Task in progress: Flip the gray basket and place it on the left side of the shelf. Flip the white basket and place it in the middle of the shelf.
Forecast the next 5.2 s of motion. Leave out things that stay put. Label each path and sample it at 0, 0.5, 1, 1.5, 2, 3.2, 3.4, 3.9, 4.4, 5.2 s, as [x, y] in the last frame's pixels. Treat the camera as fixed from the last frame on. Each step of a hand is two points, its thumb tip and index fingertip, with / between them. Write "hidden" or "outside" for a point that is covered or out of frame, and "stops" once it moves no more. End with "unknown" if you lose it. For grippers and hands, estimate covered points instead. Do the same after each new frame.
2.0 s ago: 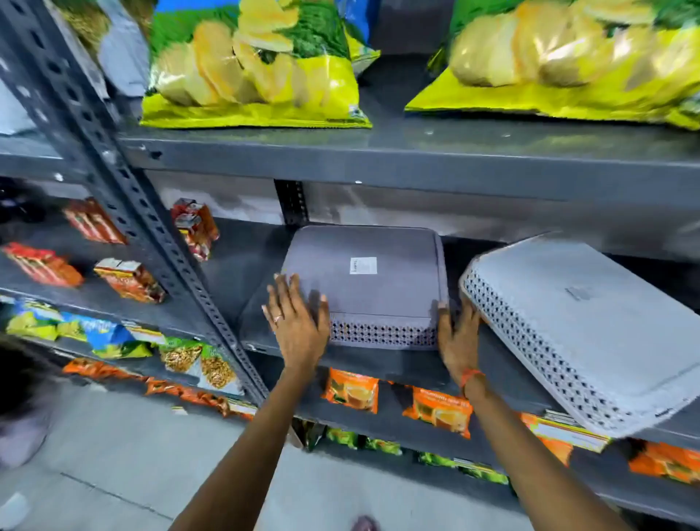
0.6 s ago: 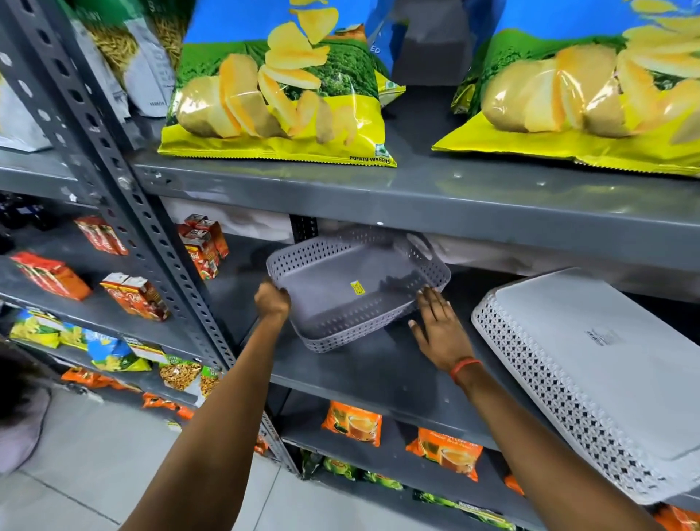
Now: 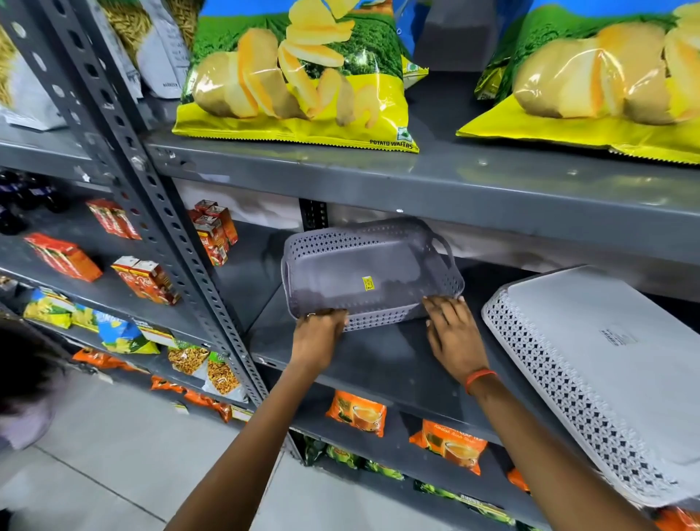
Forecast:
gray perforated plastic basket: [370, 276] [361, 282] [357, 286] [331, 279] stops
white perforated plastic basket: [612, 367] [612, 367] [612, 367] [612, 367] [589, 360] [615, 332] [600, 330] [557, 331] [561, 327] [566, 328]
left hand: [334, 325]/[341, 321] [293, 311]/[299, 303] [279, 319]/[289, 306] [449, 359]/[432, 295] [517, 372]/[502, 307] [499, 348]/[483, 363] [520, 339]/[495, 367] [497, 343]/[472, 352] [555, 391]/[543, 384] [513, 362]/[507, 357]
right hand: [433, 320]/[429, 298] [419, 334]/[416, 324] [406, 344]/[403, 334] [479, 354]/[481, 329] outside outside outside [685, 389]/outside [684, 403]/[683, 383] [671, 412]/[658, 399]

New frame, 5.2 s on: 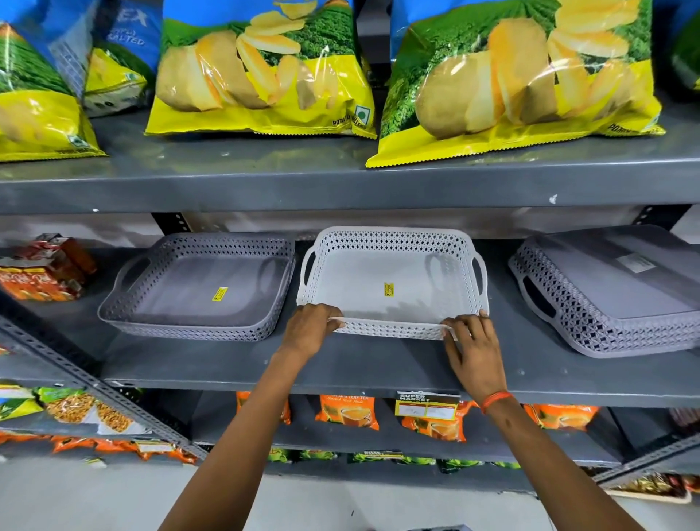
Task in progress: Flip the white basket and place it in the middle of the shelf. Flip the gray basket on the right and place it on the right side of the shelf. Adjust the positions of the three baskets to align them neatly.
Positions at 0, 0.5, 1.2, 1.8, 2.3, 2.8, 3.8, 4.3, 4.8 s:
white perforated plastic basket: [392, 282] [384, 281] [386, 281] [386, 281] [386, 281] [386, 281] [386, 281] [403, 286] [406, 288]
gray perforated plastic basket: [618, 289] [618, 289] [664, 289] [689, 254] [612, 268] [608, 270] [610, 279] [611, 280] [617, 290]
left hand: [341, 322]/[341, 319] [360, 329]/[351, 302] [539, 328]/[527, 293] [605, 303]/[585, 301] [517, 253]/[537, 266] [615, 310]/[571, 290] [491, 336]/[460, 283] [462, 331]/[468, 323] [467, 332]/[474, 324]
right hand: [451, 329]/[449, 322] [446, 326]/[444, 312] [633, 323]/[650, 294] outside [654, 317]/[650, 292] [653, 313]/[643, 305] [629, 340]/[631, 325] [593, 340]/[587, 326] [610, 349]/[608, 336]

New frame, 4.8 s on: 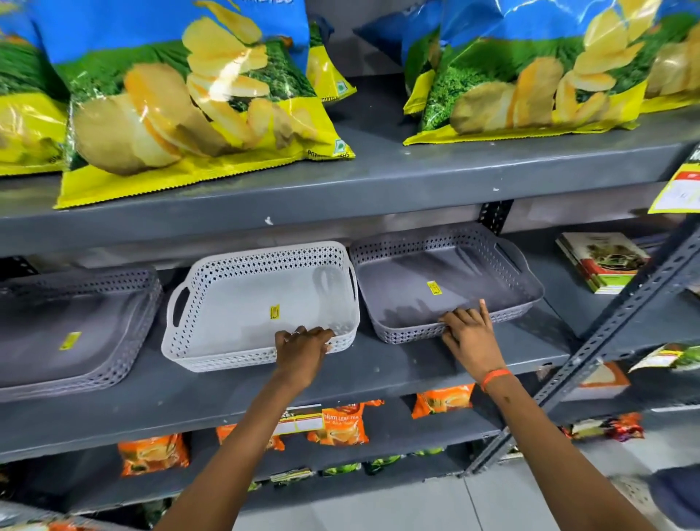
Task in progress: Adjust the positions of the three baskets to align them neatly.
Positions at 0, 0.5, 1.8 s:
gray perforated plastic basket: [443, 281] [452, 279] [389, 290]
left hand: [322, 341]/[332, 331] [328, 340]/[338, 332] [78, 382]/[102, 368]
right hand: [449, 334]/[446, 323] [451, 335]/[446, 320] [228, 362]/[227, 349]

